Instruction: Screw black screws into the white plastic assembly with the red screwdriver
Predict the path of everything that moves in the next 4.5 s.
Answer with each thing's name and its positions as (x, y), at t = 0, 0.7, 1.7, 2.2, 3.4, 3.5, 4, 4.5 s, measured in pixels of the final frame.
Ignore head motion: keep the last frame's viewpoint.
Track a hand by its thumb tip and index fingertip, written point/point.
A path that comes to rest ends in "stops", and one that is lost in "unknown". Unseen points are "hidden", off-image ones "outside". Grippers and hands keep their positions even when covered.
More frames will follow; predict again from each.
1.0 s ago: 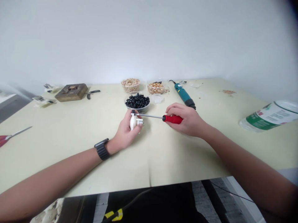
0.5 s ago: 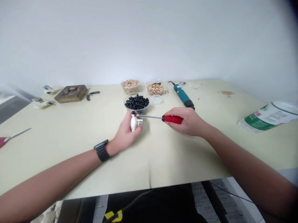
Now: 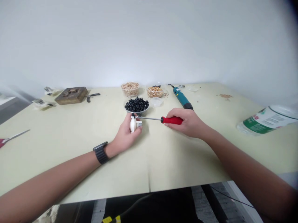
red screwdriver: (167, 120) (168, 118) (171, 111) (168, 117) (147, 80) (147, 80) (139, 83) (155, 62)
left hand: (141, 127)/(138, 120) (141, 126)/(136, 112) (141, 126)/(140, 115) stops
right hand: (166, 123)/(169, 121) (167, 122)/(168, 119) (171, 114)/(170, 112) (174, 123)/(171, 111) (141, 75)/(147, 62) (142, 74)/(147, 60) (134, 84)/(134, 63) (152, 60)/(156, 26)

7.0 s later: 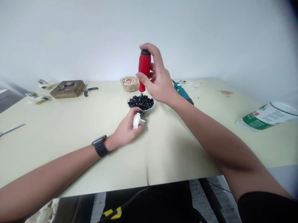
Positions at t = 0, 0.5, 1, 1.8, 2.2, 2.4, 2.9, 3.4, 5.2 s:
red screwdriver: (144, 73) (154, 55) (144, 77) (151, 64) (153, 61) (154, 62) (153, 65) (152, 62) (154, 62)
right hand: (137, 73)/(139, 49) (146, 55)/(152, 16) (137, 77)/(140, 55) (144, 64)/(153, 35) (146, 65)/(156, 32) (149, 64)/(155, 32) (148, 67)/(154, 41) (146, 62)/(152, 33) (148, 68)/(155, 39)

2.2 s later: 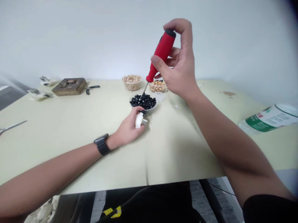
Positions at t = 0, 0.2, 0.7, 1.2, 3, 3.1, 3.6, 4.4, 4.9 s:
right hand: (150, 63)/(161, 30) (153, 62)/(161, 29) (153, 65)/(160, 38) (151, 60)/(159, 30) (152, 67)/(160, 36) (152, 67)/(161, 36) (150, 68)/(160, 37) (149, 69)/(157, 37) (148, 67)/(156, 38)

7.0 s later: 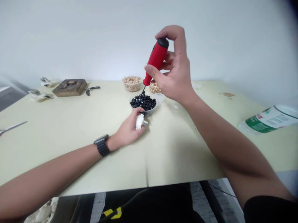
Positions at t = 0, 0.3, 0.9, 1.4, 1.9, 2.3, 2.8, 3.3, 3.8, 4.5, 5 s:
red screwdriver: (154, 65) (154, 64) (154, 67) (149, 70) (149, 70) (147, 70) (159, 52) (175, 43) (168, 63) (166, 65) (167, 79)
right hand: (145, 69)/(151, 38) (145, 69)/(156, 40) (146, 69)/(152, 42) (140, 76)/(144, 50) (139, 76)/(144, 48) (136, 78)/(137, 47) (151, 61)/(152, 22) (164, 51)/outside (160, 70)/(163, 40) (160, 73)/(159, 41) (161, 85)/(162, 62)

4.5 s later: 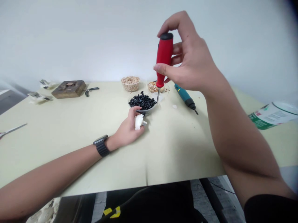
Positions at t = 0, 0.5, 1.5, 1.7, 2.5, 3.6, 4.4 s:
red screwdriver: (163, 64) (164, 78) (215, 39) (231, 26) (167, 115) (171, 114) (170, 114)
white plastic assembly: (139, 121) (140, 121) (137, 120) (136, 119) (154, 124) (161, 128) (161, 128)
left hand: (143, 128)/(141, 109) (143, 128)/(142, 109) (144, 124)/(139, 111) (145, 123)/(136, 111) (150, 124)/(147, 121) (155, 129)/(150, 128) (154, 130)/(148, 128)
right hand: (157, 73)/(155, 41) (159, 84)/(159, 62) unknown

